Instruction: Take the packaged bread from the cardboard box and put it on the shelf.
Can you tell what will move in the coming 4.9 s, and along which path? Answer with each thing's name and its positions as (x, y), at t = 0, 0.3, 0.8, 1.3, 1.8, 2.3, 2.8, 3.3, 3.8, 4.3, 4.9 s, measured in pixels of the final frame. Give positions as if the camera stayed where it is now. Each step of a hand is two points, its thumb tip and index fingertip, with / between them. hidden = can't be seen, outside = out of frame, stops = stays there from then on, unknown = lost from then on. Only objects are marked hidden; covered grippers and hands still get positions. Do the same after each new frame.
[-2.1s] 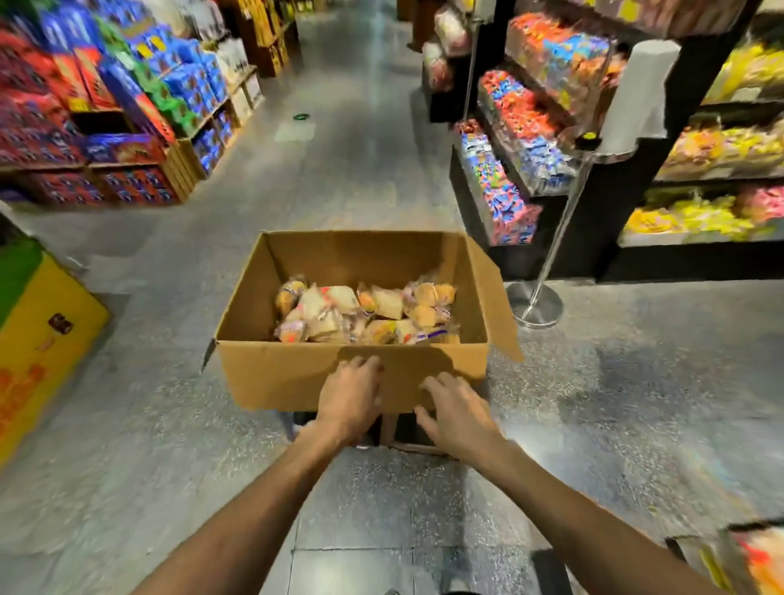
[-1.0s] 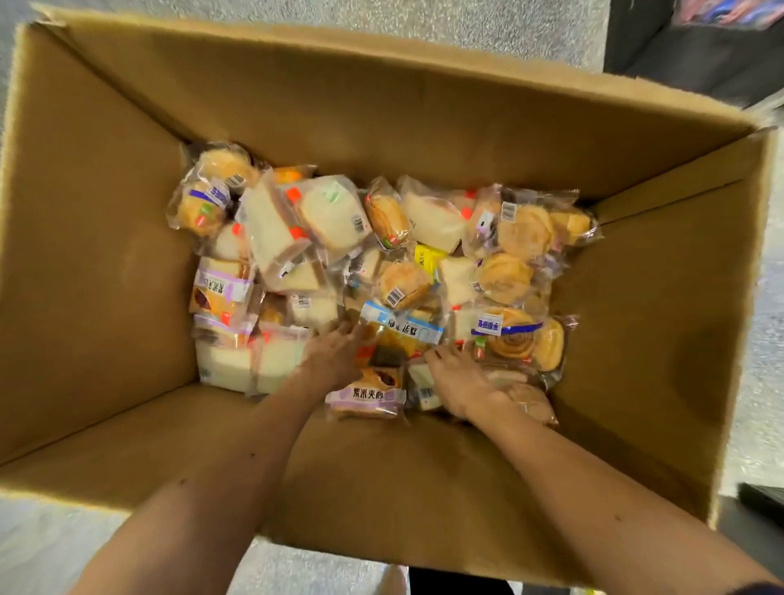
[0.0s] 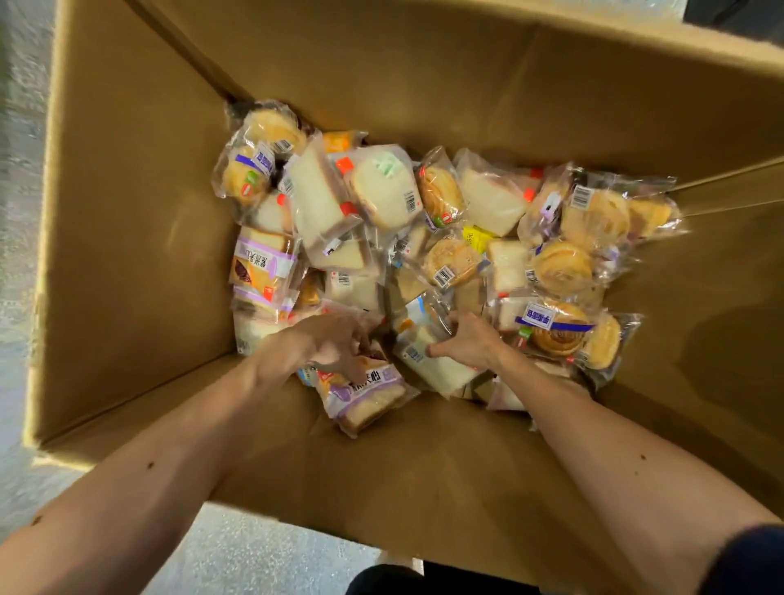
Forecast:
blue-label bread pack: (311, 372) (289, 379) outside hidden hidden hidden hidden hidden hidden hidden hidden
purple-label bread pack: (364, 390) (363, 377) (394, 594) hidden hidden hidden hidden hidden hidden hidden hidden
blue-label bread pack: (437, 361) (422, 389) outside hidden hidden hidden hidden hidden hidden hidden hidden
blue-label bread pack: (420, 315) (440, 324) (592, 581) hidden hidden hidden hidden hidden hidden hidden hidden
left hand: (368, 379)/(367, 349) (350, 372)/(350, 338) outside/(378, 496) unknown
right hand: (426, 354)/(438, 334) (426, 360)/(438, 340) outside/(485, 514) unknown

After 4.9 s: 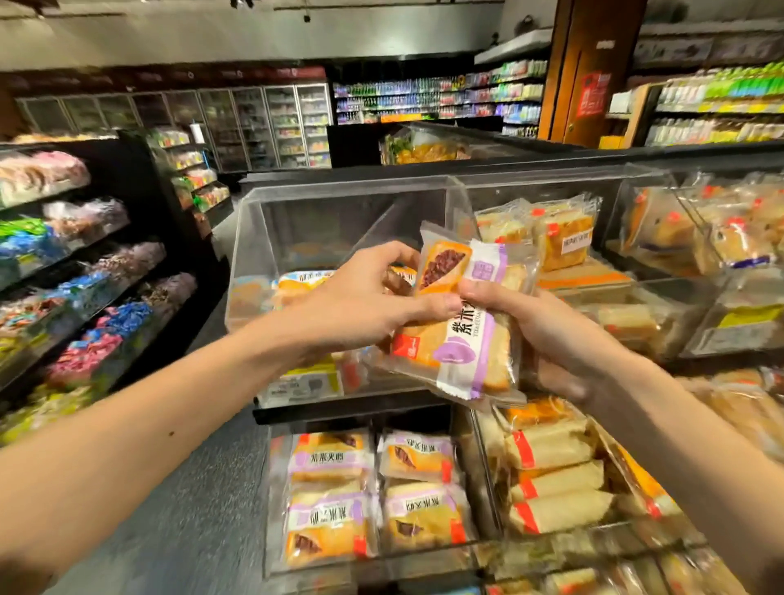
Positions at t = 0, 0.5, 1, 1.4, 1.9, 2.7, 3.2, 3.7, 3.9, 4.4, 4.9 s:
purple-label bread pack: (463, 319) (418, 529) (333, 492) (336, 457) (326, 452) stops
blue-label bread pack: hidden (492, 552) (447, 529) (438, 523) (434, 516) (338, 458) (158, 254) (166, 235) (194, 239) (304, 245) (322, 267)
blue-label bread pack: hidden hidden (468, 465) (453, 455) (453, 449) (442, 473) (371, 216) (288, 313) (278, 324) (294, 323) (294, 323)
left hand: (465, 304)/(442, 279) (408, 512)/(389, 427) (322, 487)/(322, 466) (345, 454)/(324, 440) (396, 462)/(392, 454) (321, 451)/(334, 435) (169, 253)/(175, 241) (174, 230)/(191, 234) (199, 230)/(210, 237) (307, 231)/(280, 233) (322, 276)/(300, 254)
right hand: (461, 294)/(442, 287) (466, 551)/(444, 514) (445, 523)/(446, 486) (436, 521)/(442, 478) (429, 501)/(439, 468) (450, 472)/(431, 430) (386, 232)/(400, 189) (295, 313)/(294, 304) (296, 325)/(302, 314) (331, 264)/(338, 259) (340, 274)/(349, 270)

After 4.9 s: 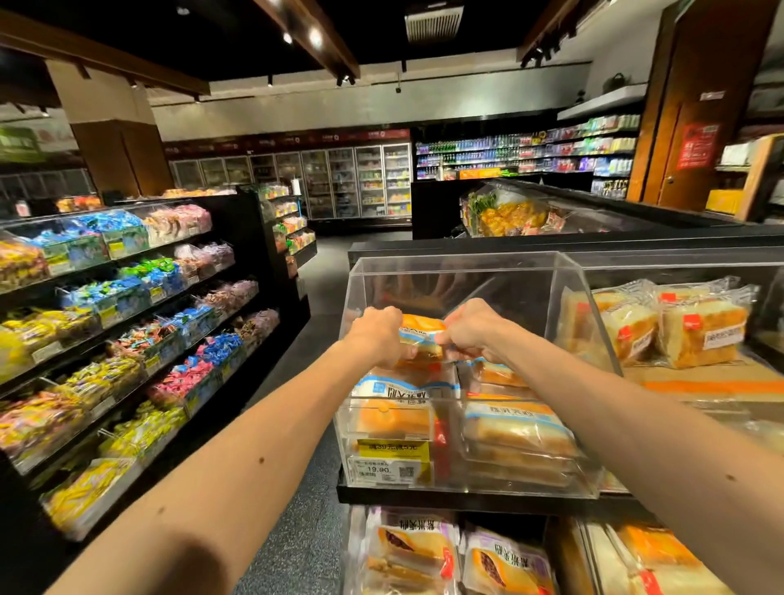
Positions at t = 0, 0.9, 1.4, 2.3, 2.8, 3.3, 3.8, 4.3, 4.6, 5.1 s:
blue-label bread pack: (419, 336) (404, 347) stops
left hand: (418, 345)/(396, 319) outside unknown
right hand: (436, 343)/(444, 339) outside unknown

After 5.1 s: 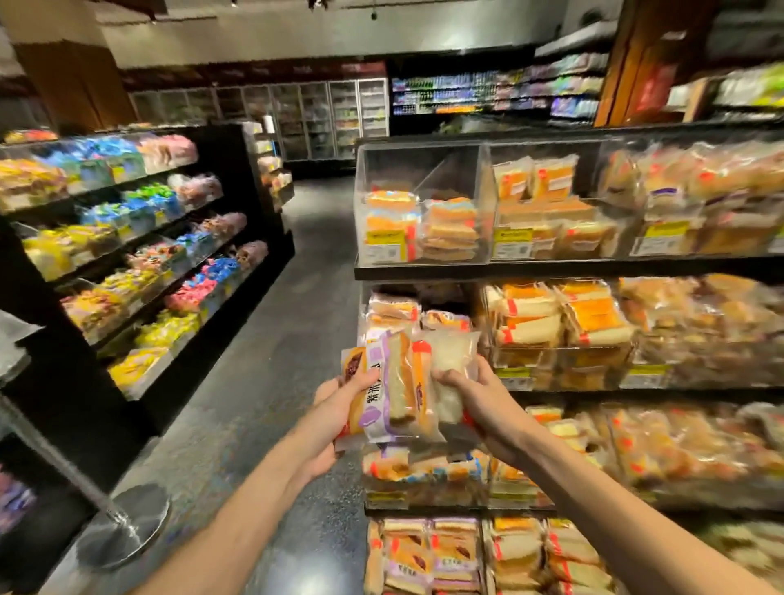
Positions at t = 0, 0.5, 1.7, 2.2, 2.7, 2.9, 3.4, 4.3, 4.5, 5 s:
purple-label bread pack: (377, 390) (428, 334) (452, 313) stops
purple-label bread pack: (419, 383) (468, 350) (515, 306) (469, 306) (449, 333) (451, 343) stops
purple-label bread pack: (453, 374) hidden hidden (507, 304) (514, 309) (514, 307) (497, 307) (416, 305) (413, 309) (397, 327)
blue-label bread pack: hidden hidden hidden (504, 344) (514, 346) (515, 345) (500, 344) (453, 320) (459, 323) (470, 318)
left hand: (380, 377)/(379, 382) (428, 321)/(415, 330) (456, 315)/(455, 319) (477, 297)/(470, 297) (456, 327)/(454, 308) (445, 335)/(459, 316) (463, 294)/(471, 284) (417, 300)/(424, 305) (411, 304)/(413, 302) (401, 317)/(408, 311)
right hand: (432, 376)/(441, 353) (462, 336)/(457, 340) (518, 290)/(518, 292) (495, 294)/(491, 299) (507, 298)/(518, 298) (507, 295)/(519, 300) (492, 293)/(501, 298) (450, 315)/(453, 297) (462, 317)/(463, 301) (475, 315)/(475, 301)

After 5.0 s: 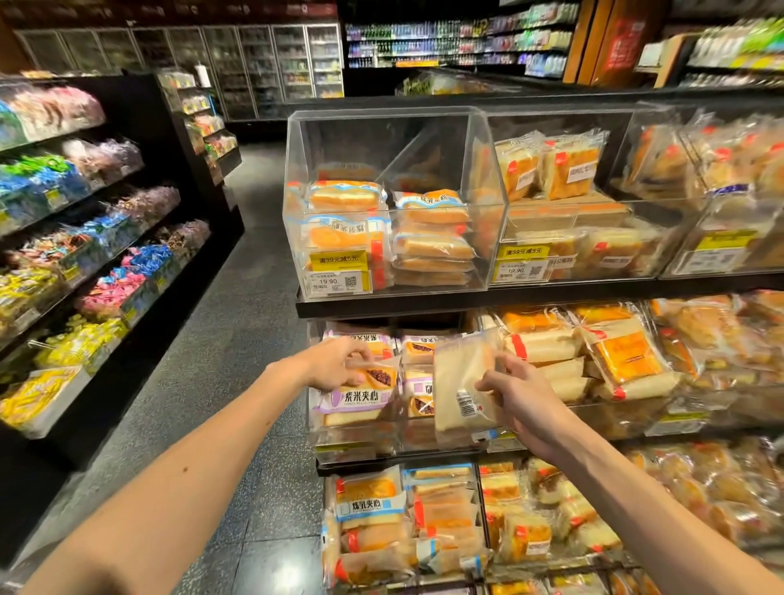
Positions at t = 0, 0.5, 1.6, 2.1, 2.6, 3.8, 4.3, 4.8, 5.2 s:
blue-label bread pack: (467, 384) (454, 383) (403, 161) (425, 211) (426, 226) stops
left hand: (364, 377)/(373, 365) (358, 380)/(353, 360) (387, 138)/(358, 122) (400, 209)/(405, 206) (390, 169)/(389, 182) unknown
right hand: (475, 385)/(471, 355) (456, 373)/(467, 351) (436, 150)/(458, 119) (463, 203)/(455, 192) (420, 186)/(425, 187) unknown

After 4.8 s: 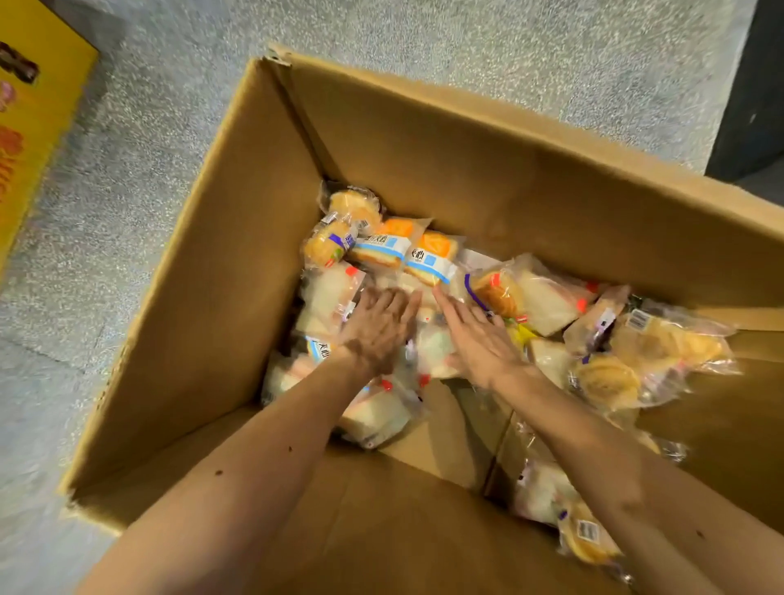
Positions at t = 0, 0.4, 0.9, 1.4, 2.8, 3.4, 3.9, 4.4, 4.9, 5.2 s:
blue-label bread pack: hidden hidden (318, 378) (330, 365) hidden hidden hidden hidden hidden hidden
bunch of white sandwich bread packs: (439, 352) (435, 411) (370, 430) (414, 463) hidden hidden hidden hidden hidden hidden
left hand: (395, 345)/(413, 285) (374, 352)/(382, 302) (307, 396)/(277, 342) (330, 406)/(308, 357) unknown
right hand: (454, 355)/(440, 280) (437, 427)/(436, 402) (397, 431)/(370, 375) (404, 464)/(413, 422) unknown

